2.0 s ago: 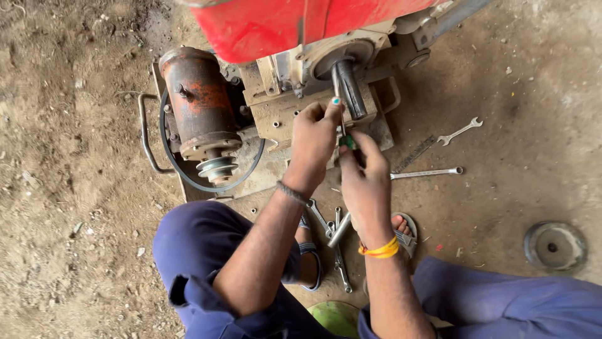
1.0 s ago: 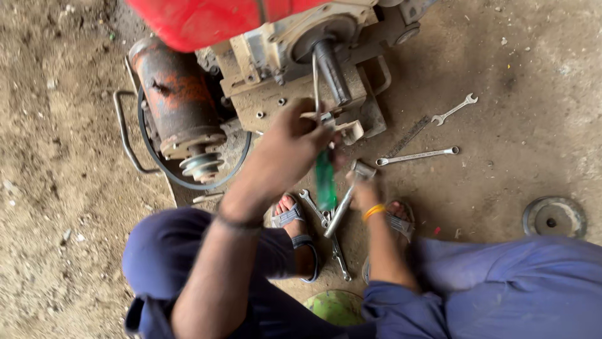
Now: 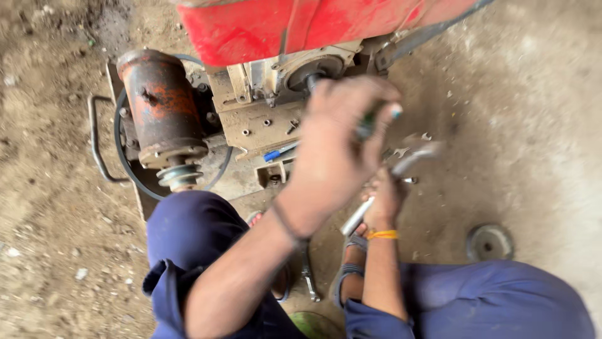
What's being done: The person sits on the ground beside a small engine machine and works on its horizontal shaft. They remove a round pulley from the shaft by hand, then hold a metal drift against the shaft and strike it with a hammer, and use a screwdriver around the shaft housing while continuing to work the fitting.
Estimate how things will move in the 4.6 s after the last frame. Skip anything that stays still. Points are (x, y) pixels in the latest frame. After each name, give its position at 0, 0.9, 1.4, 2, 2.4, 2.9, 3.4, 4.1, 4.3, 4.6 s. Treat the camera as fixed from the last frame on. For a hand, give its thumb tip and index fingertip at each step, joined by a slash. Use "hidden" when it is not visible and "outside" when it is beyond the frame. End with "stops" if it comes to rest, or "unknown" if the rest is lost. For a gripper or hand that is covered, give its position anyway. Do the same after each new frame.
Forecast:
green-handled screwdriver: (356, 115) (364, 122) (364, 116) (355, 123) (365, 121) (363, 120) (361, 120) (326, 133) stops
metal pipe hammer: (388, 185) (415, 217) (402, 212) (408, 215) (406, 215) (403, 215) (398, 213) (341, 236) (330, 228) (322, 226)
left hand: (392, 113)/(391, 95) (417, 154)/(385, 150) (394, 147)/(403, 120) (397, 146)/(394, 123) (407, 155)/(397, 137) (398, 154)/(403, 137) (401, 157)/(396, 141) (356, 146)/(335, 136) stops
right hand: (381, 161)/(382, 171) (398, 201)/(389, 225) (382, 198)/(376, 223) (384, 200)/(379, 221) (385, 200)/(378, 222) (381, 200)/(373, 223) (374, 201)/(368, 222) (320, 210)/(320, 222) (313, 213)/(318, 220) (312, 212)/(316, 219)

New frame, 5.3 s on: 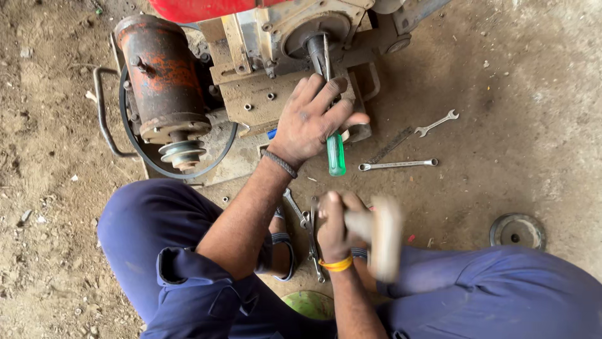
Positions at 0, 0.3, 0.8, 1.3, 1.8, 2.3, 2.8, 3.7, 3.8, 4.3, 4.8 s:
green-handled screwdriver: (332, 105) (333, 105) (333, 103) (332, 102) (333, 103) (334, 103) (343, 93) (390, 58) (379, 74) (364, 94) (347, 102)
metal pipe hammer: (362, 226) (335, 234) (334, 206) (351, 251) (341, 201) (336, 216) (310, 215) stops
left hand: (363, 123)/(343, 106) (364, 123)/(347, 105) (365, 121)/(346, 105) (366, 118)/(343, 108) (366, 112)/(344, 103) (369, 107)/(345, 105) (376, 107)/(359, 98) (403, 81)/(394, 56) (397, 86)/(387, 66) (376, 111)/(383, 66) (339, 73)/(341, 91)
right hand: (330, 192)/(324, 203) (309, 199)/(309, 209) (317, 196)/(330, 199) (322, 198)/(321, 198) (319, 186)/(323, 192) (328, 181)/(339, 191) (396, 138)/(340, 144) outside/(483, 71) (507, 40)/(459, 101) (459, 122)/(412, 148) (344, 118)/(350, 109)

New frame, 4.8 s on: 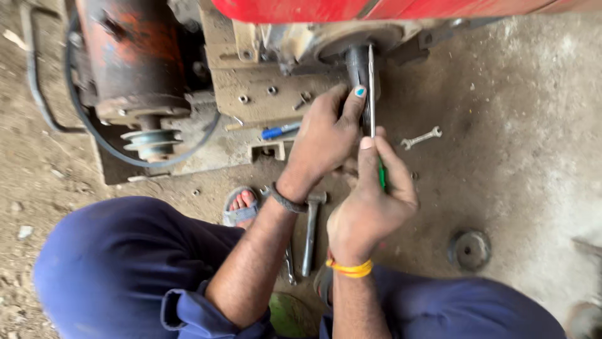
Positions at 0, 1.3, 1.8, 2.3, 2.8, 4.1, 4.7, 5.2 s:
green-handled screwdriver: (373, 127) (378, 124) (380, 131) (394, 121) (434, 101) (369, 130) (431, 106) (395, 122)
left hand: (365, 89)/(359, 105) (352, 68)/(370, 98) (349, 75)/(367, 108) (347, 65)/(361, 110) (349, 66)/(360, 109) (316, 78)/(346, 91) (331, 78)/(356, 111) (338, 82)/(336, 75)
right hand: (368, 145)/(375, 134) (377, 128)/(379, 106) (374, 153)/(385, 132) (397, 146)/(406, 125) (454, 123)/(451, 100) (369, 144)/(376, 126) (449, 122)/(439, 111) (392, 144)/(407, 121)

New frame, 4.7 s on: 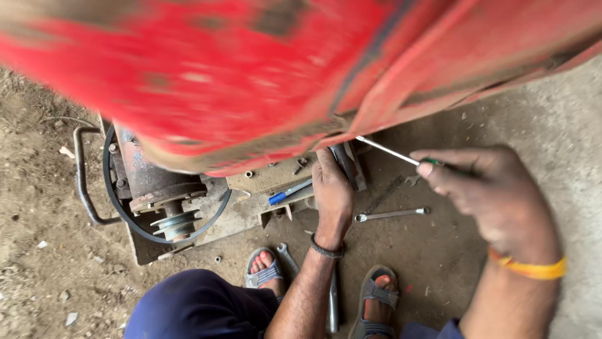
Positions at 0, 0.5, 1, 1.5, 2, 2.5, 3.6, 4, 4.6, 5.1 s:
green-handled screwdriver: (411, 161) (380, 182) (349, 185) (375, 184) (406, 166) (397, 172) (378, 181) (381, 182) (378, 181) (374, 187)
left hand: (320, 148)/(348, 170) (330, 145)/(328, 138) (305, 142)/(310, 134) (314, 145)/(345, 161) (321, 144)/(354, 165) (322, 142)/(349, 166) (308, 139)/(339, 162) (309, 139)/(341, 160) (309, 139)/(342, 163) (312, 144)/(348, 163)
right hand: (429, 174)/(421, 163) (380, 204)/(392, 178) (350, 207)/(355, 187) (377, 198)/(382, 178) (416, 185)/(413, 165) (403, 192)/(406, 171) (388, 204)/(385, 183) (390, 203)/(386, 183) (390, 206)/(387, 186) (374, 205)/(380, 187)

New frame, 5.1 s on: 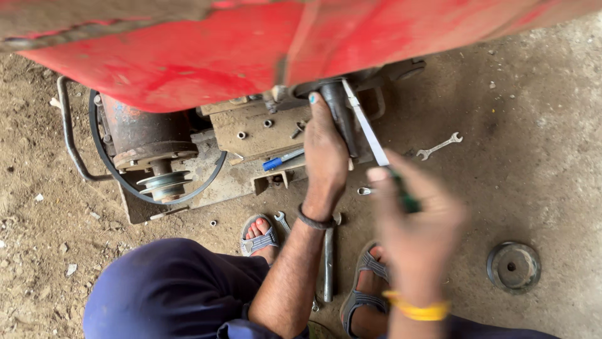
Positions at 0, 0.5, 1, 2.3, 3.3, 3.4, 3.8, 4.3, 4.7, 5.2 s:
green-handled screwdriver: (378, 153) (436, 108) (385, 133) (465, 138) (378, 200) (401, 184) (404, 139) (418, 126) (416, 116) (422, 116)
metal pipe hammer: (329, 255) (329, 255) (329, 255) (329, 255) (329, 255) (329, 255) (329, 255) (345, 249) (487, 209) outside
left hand: (312, 101)/(352, 126) (319, 107)/(354, 130) (297, 90)/(342, 115) (258, 171)/(279, 143) (413, 281)/(444, 273) (427, 251)/(454, 242) (430, 193)/(468, 178) (441, 177)/(501, 162) (463, 170)/(454, 153) (490, 160)/(481, 146)
right hand: (375, 172)/(384, 152) (449, 117)/(443, 97) (385, 149)/(388, 145) (472, 157)/(466, 154) (311, 211)/(313, 217) (313, 219)/(315, 225) (315, 230)/(318, 234) (326, 221)/(329, 224) (503, 169)/(503, 175) outside

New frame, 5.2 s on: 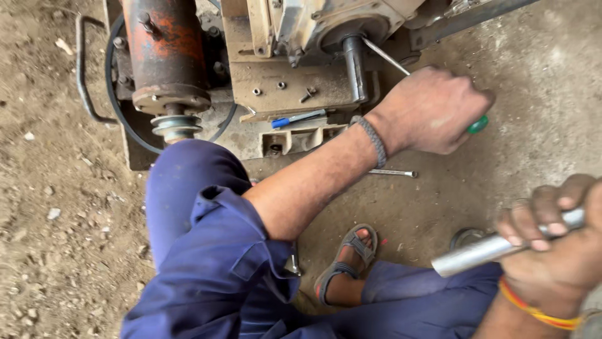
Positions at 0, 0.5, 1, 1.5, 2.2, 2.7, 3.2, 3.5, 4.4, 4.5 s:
green-handled screwdriver: (422, 85) (415, 87) (401, 95) (418, 86) (417, 84) (418, 83) (429, 87) (451, 63) (402, 98) (381, 106)
metal pipe hammer: (555, 226) (507, 203) (439, 199) (455, 188) (473, 182) (365, 190) hidden hidden hidden hidden
left hand: (472, 123)/(465, 111) (460, 130)/(444, 120) (441, 136)/(436, 120) (468, 114)/(466, 94) (461, 112)/(457, 97) (465, 110)/(462, 101) (473, 120)/(466, 109) (371, 81)/(343, 56) (335, 61)/(340, 68) (336, 60)/(351, 85)
right hand: (594, 202)/(568, 230) (472, 182)/(466, 203) (404, 177)/(400, 191) (421, 170)/(417, 187) (439, 156)/(433, 172) (359, 168)/(363, 177) (552, 73)/(544, 39) (585, 29)/(574, 3) (409, 107)/(409, 94) (380, 126)/(388, 102)

